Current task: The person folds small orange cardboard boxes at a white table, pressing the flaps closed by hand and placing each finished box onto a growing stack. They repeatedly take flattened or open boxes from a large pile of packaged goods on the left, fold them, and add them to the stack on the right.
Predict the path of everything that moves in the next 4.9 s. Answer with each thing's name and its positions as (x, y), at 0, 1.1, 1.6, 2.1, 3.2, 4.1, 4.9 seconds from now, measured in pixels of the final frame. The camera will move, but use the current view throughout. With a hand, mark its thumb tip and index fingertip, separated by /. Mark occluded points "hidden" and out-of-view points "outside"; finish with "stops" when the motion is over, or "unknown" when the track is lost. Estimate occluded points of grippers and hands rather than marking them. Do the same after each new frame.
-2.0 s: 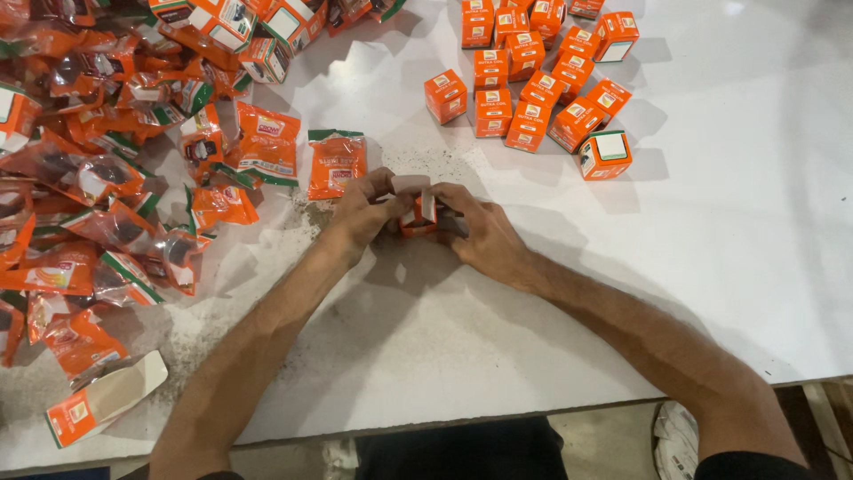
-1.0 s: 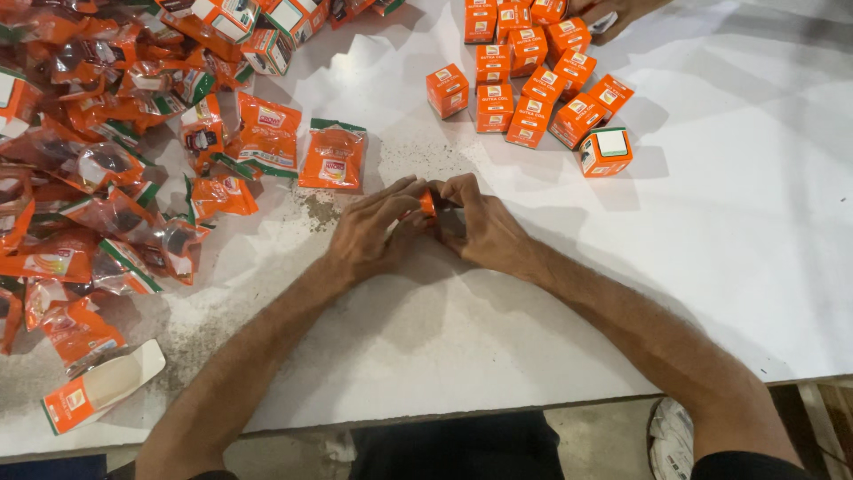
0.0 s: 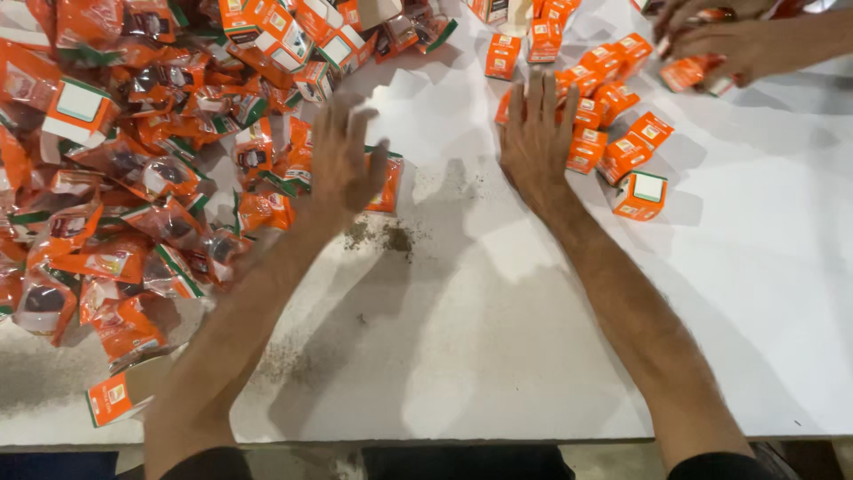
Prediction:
small orange cardboard box: hidden hidden (482, 219) (446, 237) (435, 226) (436, 233) (503, 160)
orange and green plastic pouch: (381, 184) (381, 184) (391, 194) (382, 206) (432, 228) hidden hidden
left hand: (381, 143)/(373, 114) (429, 68)/(412, 30) (404, 204)/(397, 155) (388, 198)/(376, 181) (433, 217)/(424, 195) (428, 251)/(431, 223) (415, 172)/(404, 144)
right hand: (494, 134)/(514, 86) (535, 135)/(551, 106) (473, 235)/(476, 193) (439, 271)/(441, 224) (447, 255)/(450, 210) (455, 251)/(454, 221) (471, 211)/(500, 156)

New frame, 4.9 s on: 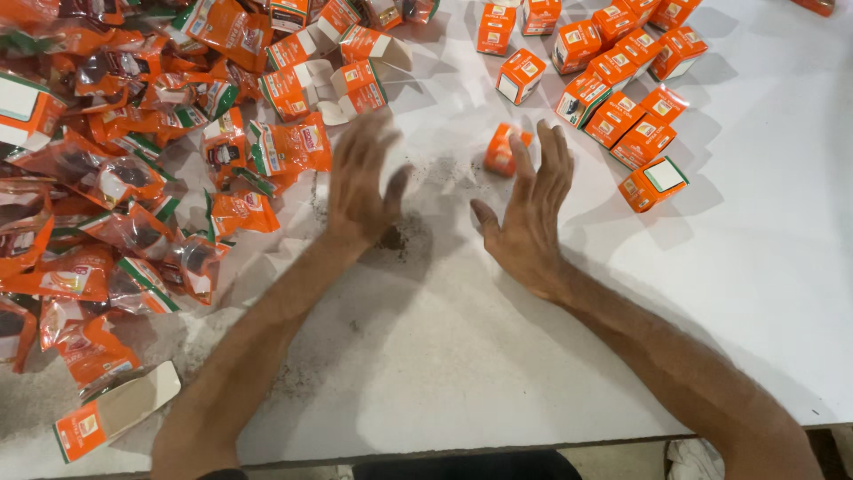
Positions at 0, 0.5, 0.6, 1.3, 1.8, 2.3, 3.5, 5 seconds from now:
small orange cardboard box: (507, 149) (554, 95) stops
small orange cardboard box: (360, 88) (472, 198) (472, 198) (470, 220) (460, 210) (449, 206) (448, 218) (533, 123)
small orange cardboard box: (372, 48) (372, 48) (372, 48) (372, 48) (372, 48) (372, 48) (372, 48) (463, 184)
orange and green plastic pouch: (291, 145) (291, 145) (291, 145) (442, 219) (450, 208) (443, 206) hidden hidden
left hand: (408, 165)/(394, 135) (458, 227)/(484, 208) (378, 174)/(395, 126) (426, 231)/(428, 236) (453, 217)/(459, 203) (451, 205)/(447, 187) (444, 239)/(453, 201) (443, 210)/(460, 141)
right hand: (473, 207)/(505, 147) (464, 220)/(486, 151) (460, 217)/(477, 157) (456, 243)/(455, 203) (458, 245)/(455, 195) (463, 245)/(457, 188) (470, 237)/(469, 202) (466, 218)/(480, 152)

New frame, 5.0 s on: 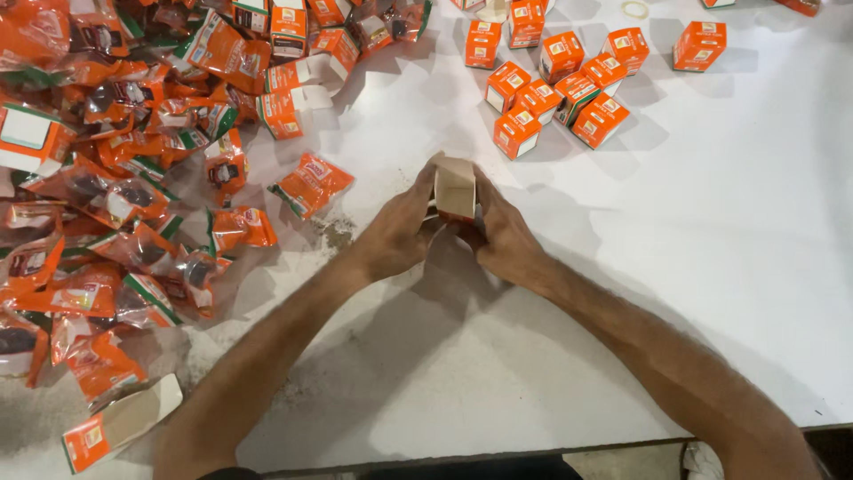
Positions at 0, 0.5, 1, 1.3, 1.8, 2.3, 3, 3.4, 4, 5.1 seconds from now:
small orange cardboard box: (454, 195) (440, 219) (446, 213) (454, 226) (440, 226) (430, 220) (443, 230) (452, 226) (525, 88) (525, 88)
small orange cardboard box: (288, 112) (288, 112) (288, 112) (288, 112) (288, 112) (288, 112) (288, 112) (288, 112) (274, 104) (437, 229)
orange and green plastic pouch: (312, 185) (333, 185) (436, 223) (438, 217) (436, 222) (429, 223) hidden hidden hidden hidden
orange and green plastic pouch: (241, 229) (241, 229) (241, 229) (241, 229) (241, 229) (241, 229) (241, 229) (241, 229) (241, 229) (308, 222)
left hand: (432, 220)/(446, 154) (347, 192)/(330, 177) (423, 230)/(432, 219) (437, 234)/(437, 220) (437, 223)/(429, 208) (430, 225)/(435, 202) (438, 235)/(445, 206) (441, 239)/(439, 226) (314, 125)/(266, 71) (297, 241)/(295, 199)
right hand: (456, 228)/(467, 163) (440, 253)/(445, 207) (456, 253)/(448, 218) (442, 255)/(441, 208) (440, 257)/(438, 212) (446, 251)/(432, 213) (450, 249)/(463, 215) (454, 246)/(462, 208) (451, 211)/(484, 142) (433, 257)/(437, 206)

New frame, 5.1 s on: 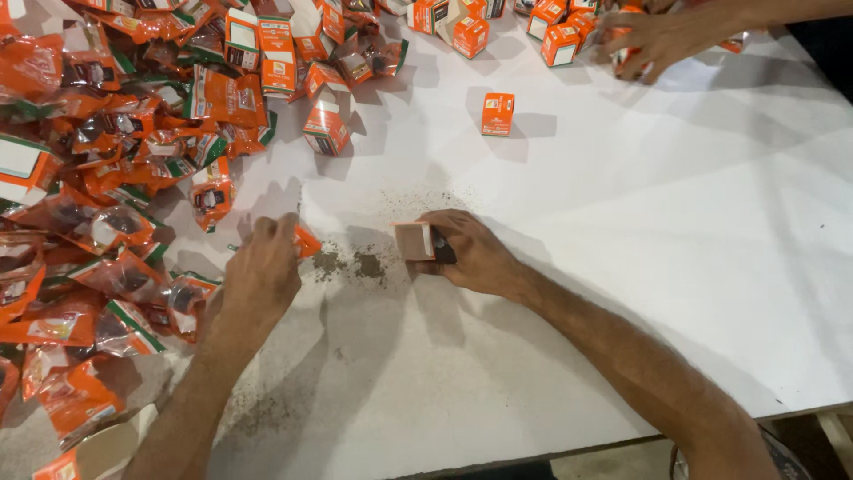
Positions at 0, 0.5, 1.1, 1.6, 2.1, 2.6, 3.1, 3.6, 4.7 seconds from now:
small orange cardboard box: (420, 244) (414, 245) (419, 245) (415, 242) (405, 243) (410, 247) (418, 248) (424, 246) (529, 124)
small orange cardboard box: (325, 124) (325, 124) (325, 124) (325, 124) (325, 124) (325, 124) (325, 124) (325, 124) (426, 199)
orange and green plastic pouch: (296, 241) (333, 234) (409, 260) (416, 243) hidden hidden hidden hidden hidden
left hand: (285, 260)/(283, 219) (332, 252)/(321, 230) (408, 262)/(409, 228) (421, 235)/(387, 206) (411, 243)/(407, 231) (406, 236)/(400, 235) (400, 242)/(409, 221) (411, 255)/(407, 245) (422, 235)/(412, 219)
right hand: (417, 271)/(419, 223) (419, 280)/(417, 223) (425, 276)/(420, 231) (421, 273)/(422, 228) (426, 274)/(406, 227) (425, 270)/(420, 244) (426, 271)/(422, 232) (432, 267)/(434, 229) (430, 235)/(427, 203)

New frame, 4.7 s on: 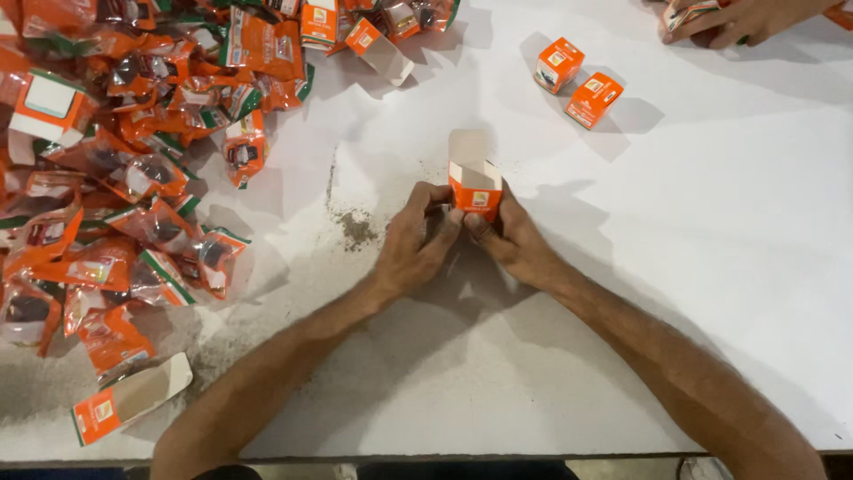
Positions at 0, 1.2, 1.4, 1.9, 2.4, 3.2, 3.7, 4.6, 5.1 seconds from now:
small orange cardboard box: (475, 184) (466, 223) (459, 224) (441, 219) (440, 224) (450, 224) (462, 205) (554, 99) (554, 99)
small orange cardboard box: (129, 399) (129, 399) (129, 399) (129, 399) (129, 399) (129, 399) (129, 399) (417, 274) (428, 243)
orange and green plastic pouch: (244, 148) (459, 223) (457, 223) (445, 221) hidden hidden hidden hidden hidden
orange and green plastic pouch: (217, 259) (217, 259) (217, 259) (217, 259) (217, 259) (217, 259) (217, 259) (217, 259) (354, 219)
left hand: (460, 218)/(450, 200) (457, 244)/(458, 209) (447, 230)/(450, 211) (439, 219)/(446, 199) (424, 210)/(434, 208) (442, 242)/(446, 230) (424, 276)/(433, 248) (359, 301)/(350, 250) (342, 245)/(347, 201)
right hand: (468, 219)/(468, 182) (457, 252)/(457, 210) (457, 252)/(457, 211) (457, 253)/(471, 196) (461, 254)/(443, 222) (466, 259)/(471, 222) (460, 231)/(456, 184) (421, 295)/(420, 241) (455, 258)/(451, 220)

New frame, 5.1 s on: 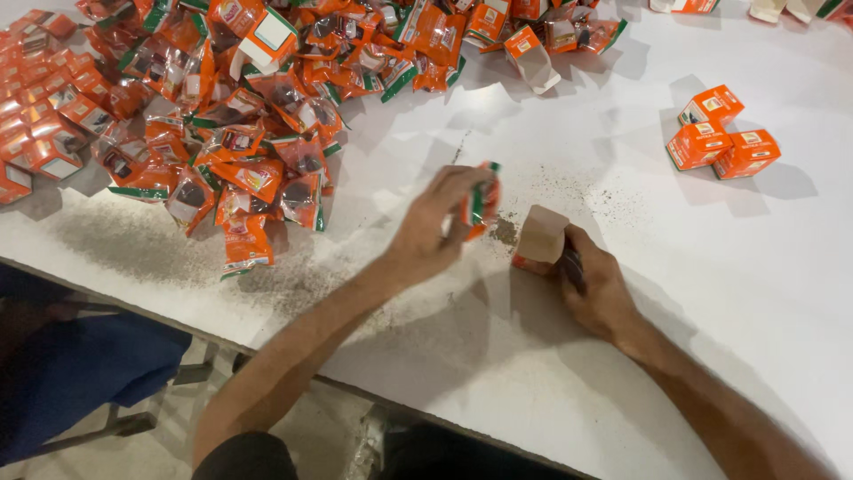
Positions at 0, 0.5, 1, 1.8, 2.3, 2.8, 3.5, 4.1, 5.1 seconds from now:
small orange cardboard box: (542, 243) (567, 232) (545, 233) (541, 239) (545, 251) (553, 251) (682, 164) stops
small orange cardboard box: (532, 59) (532, 59) (532, 59) (532, 59) (532, 59) (532, 59) (535, 69) (581, 228) (579, 232)
orange and green plastic pouch: (482, 200) (551, 233) (542, 233) hidden hidden hidden hidden hidden hidden
orange and green plastic pouch: hidden hidden hidden (402, 77) (402, 77) (402, 77) (402, 77) (402, 77) (573, 202)
left hand: (457, 222)/(479, 183) (535, 257)/(547, 226) (548, 231)/(530, 193) (531, 229)/(531, 229) (532, 271)/(551, 241) (532, 269)/(536, 258) (516, 88)/(559, 30) (550, 218)/(577, 200) (552, 228)/(548, 215)
right hand: (549, 270)/(557, 233) (576, 257)/(571, 215) (554, 270)/(560, 219) (544, 271)/(541, 233) (549, 274)/(566, 231) (541, 279)/(559, 219) (564, 248)/(595, 187) (589, 241)/(626, 174) (570, 256)/(583, 216)

